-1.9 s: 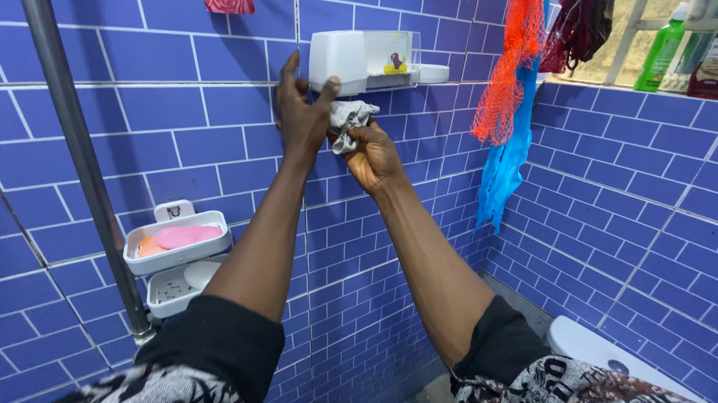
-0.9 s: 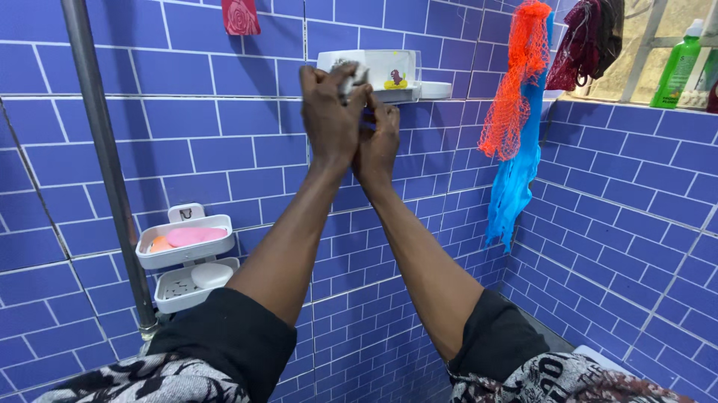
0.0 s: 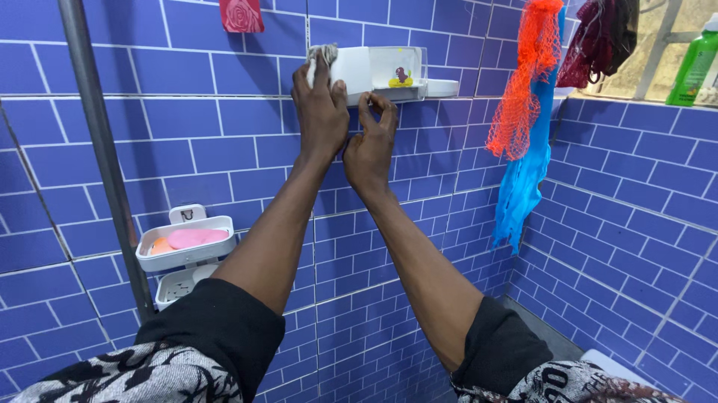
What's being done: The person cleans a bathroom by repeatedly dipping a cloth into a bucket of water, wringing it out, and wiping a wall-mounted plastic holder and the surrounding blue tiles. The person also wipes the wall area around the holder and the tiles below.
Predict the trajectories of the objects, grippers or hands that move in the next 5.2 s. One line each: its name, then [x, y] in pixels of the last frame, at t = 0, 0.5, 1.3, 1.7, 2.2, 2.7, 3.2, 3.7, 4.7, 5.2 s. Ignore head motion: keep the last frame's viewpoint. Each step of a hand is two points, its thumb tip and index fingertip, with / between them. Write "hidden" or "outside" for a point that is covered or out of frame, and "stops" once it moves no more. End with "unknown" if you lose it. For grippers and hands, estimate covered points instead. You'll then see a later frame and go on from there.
grey-white cleaning cloth: [322, 59] [320, 84] [326, 52] [319, 99] [355, 118] [346, 120] [342, 131] [366, 154] [391, 115] [404, 113]
left hand: [344, 85]/[320, 50] [352, 106]/[327, 90] [342, 69]/[323, 51] [331, 88]/[318, 96] [326, 89]/[359, 83] [302, 103]/[343, 88] [313, 125]/[336, 106] [334, 132]/[372, 144] [359, 93]/[324, 62] [357, 91]/[321, 63]
right hand: [363, 135]/[363, 92] [364, 132]/[364, 90] [373, 144]/[361, 93] [375, 144]/[361, 92] [381, 141]/[362, 96] [375, 135]/[365, 97] [399, 103]/[365, 99] [362, 157]/[371, 146] [400, 102]/[389, 100] [415, 101]/[408, 95]

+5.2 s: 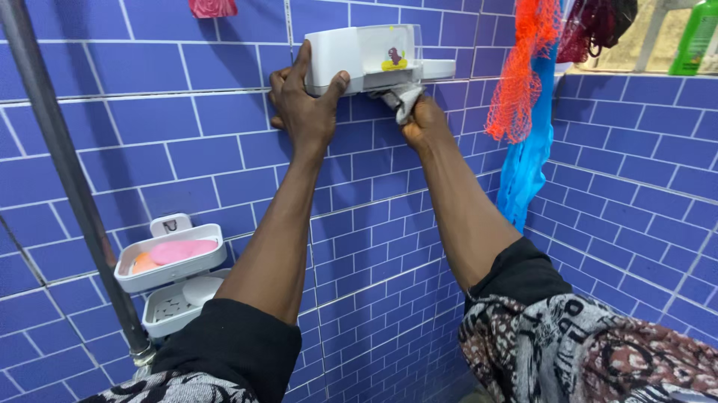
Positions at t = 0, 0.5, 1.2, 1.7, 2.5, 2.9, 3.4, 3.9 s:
grey-white cleaning cloth: [401, 101] [416, 98] [452, 88] [457, 111] [402, 203] [376, 260] [343, 317] [299, 366]
left hand: [350, 78]/[307, 48] [352, 78]/[311, 46] [353, 78]/[316, 49] [351, 82]/[309, 47] [396, 203]/[388, 181] [359, 237]/[360, 234] [315, 282]/[322, 283] [278, 361]/[266, 317]
right hand: [411, 86]/[403, 80] [425, 82]/[418, 75] [458, 81]/[468, 58] [471, 97]/[469, 92] [409, 197]/[395, 187] [396, 245]/[375, 245] [361, 290]/[347, 292] [331, 337]/[319, 334]

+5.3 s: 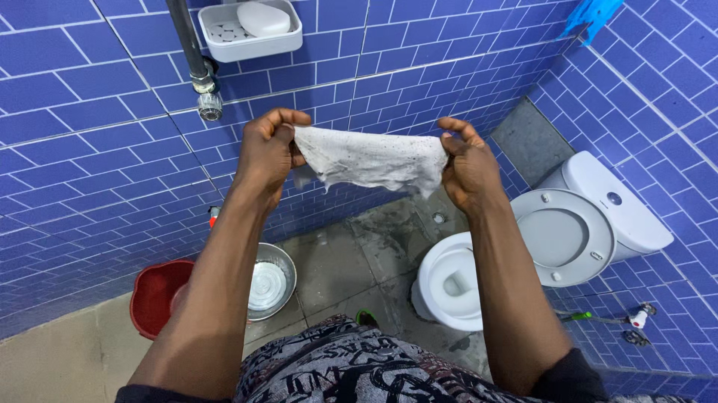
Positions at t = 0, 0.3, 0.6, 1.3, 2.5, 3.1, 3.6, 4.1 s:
grey-white cleaning cloth: [370, 160] [376, 143] [388, 154] [393, 168] [445, 108] outside outside outside
left hand: [291, 125]/[309, 119] [336, 157]/[331, 120] [337, 151]/[335, 131] [343, 168]/[338, 166] [442, 99]/[451, 78] outside outside outside
right hand: [446, 137]/[442, 128] [439, 140]/[433, 122] [452, 139]/[452, 117] [449, 139]/[448, 149] [448, 115]/[465, 71] outside outside outside

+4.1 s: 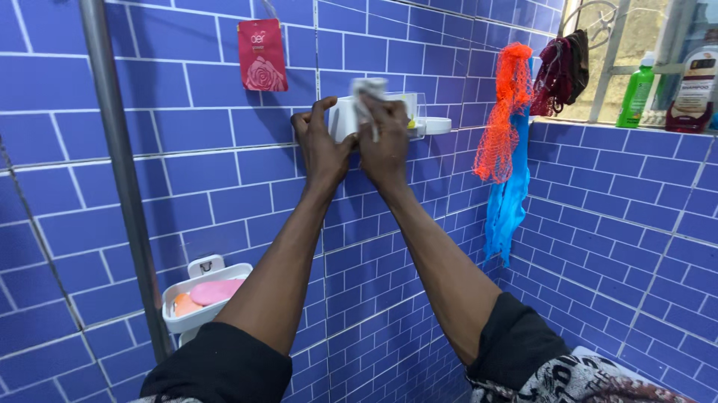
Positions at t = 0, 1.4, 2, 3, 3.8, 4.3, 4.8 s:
grey-white cleaning cloth: [369, 98] [407, 91] [383, 91] [350, 91] [366, 86] stops
left hand: [355, 135]/[330, 98] [364, 140]/[341, 106] [373, 135]/[340, 105] [371, 137]/[340, 109] stops
right hand: [366, 122]/[365, 94] [413, 117]/[407, 80] [390, 101]/[383, 93] [355, 91]/[352, 89] [372, 74]/[370, 83] [372, 76]/[369, 89] [370, 73]/[370, 90]

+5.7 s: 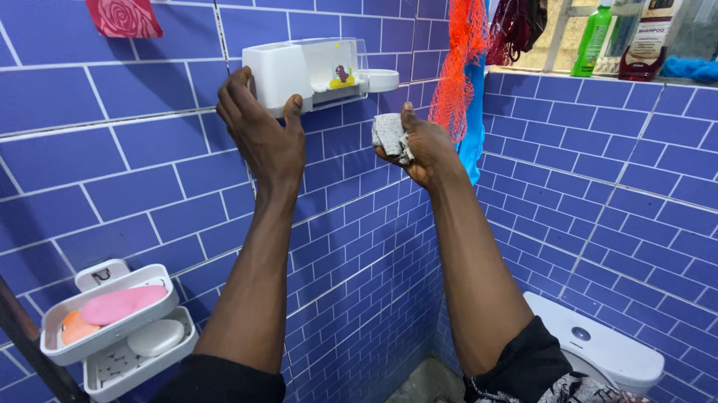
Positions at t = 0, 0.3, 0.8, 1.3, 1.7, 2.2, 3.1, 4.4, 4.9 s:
grey-white cleaning cloth: [390, 137] [398, 142] [390, 153] [379, 149] [369, 76] [334, 29] [349, 24] [354, 22] [351, 29]
clear plastic holder lid with cartoon sticker: [333, 66] [333, 66] [340, 66] [342, 43] [339, 10] [352, 12] [334, 11] stops
left hand: [303, 97]/[249, 71] [332, 120]/[301, 61] [317, 110]/[316, 60] [339, 87]/[313, 76] [334, 8]/[287, 3] [317, 8]/outside [317, 11]/outside [318, 20]/outside [314, 20]/outside
right hand: [412, 103]/[391, 122] [402, 125]/[393, 130] [386, 155]/[407, 140] [379, 149]/[392, 136] [367, 82]/[375, 66] [332, 36]/[328, 18] [349, 30]/[349, 18] [341, 13]/[338, 25] [327, 19]/[340, 37]

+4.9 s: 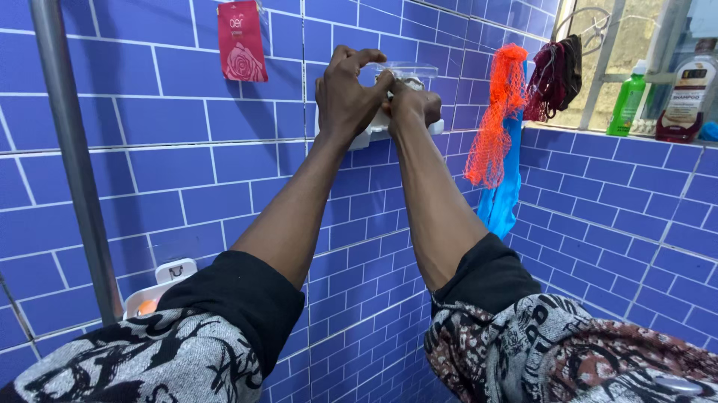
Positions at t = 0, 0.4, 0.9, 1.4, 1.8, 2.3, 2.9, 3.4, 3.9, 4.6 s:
grey-white cleaning cloth: [409, 85] [392, 87] [395, 92] [388, 104] [384, 111] [383, 111] [404, 104] [459, 103] [389, 115] [378, 124]
right hand: [391, 77]/[400, 91] [380, 88]/[383, 93] [383, 99]/[388, 93] [384, 114]/[398, 99] [374, 112]/[379, 98] [374, 114]/[379, 99] [402, 112]/[410, 98] [452, 106]/[475, 94] [379, 123]/[387, 116] [377, 132]/[365, 120]

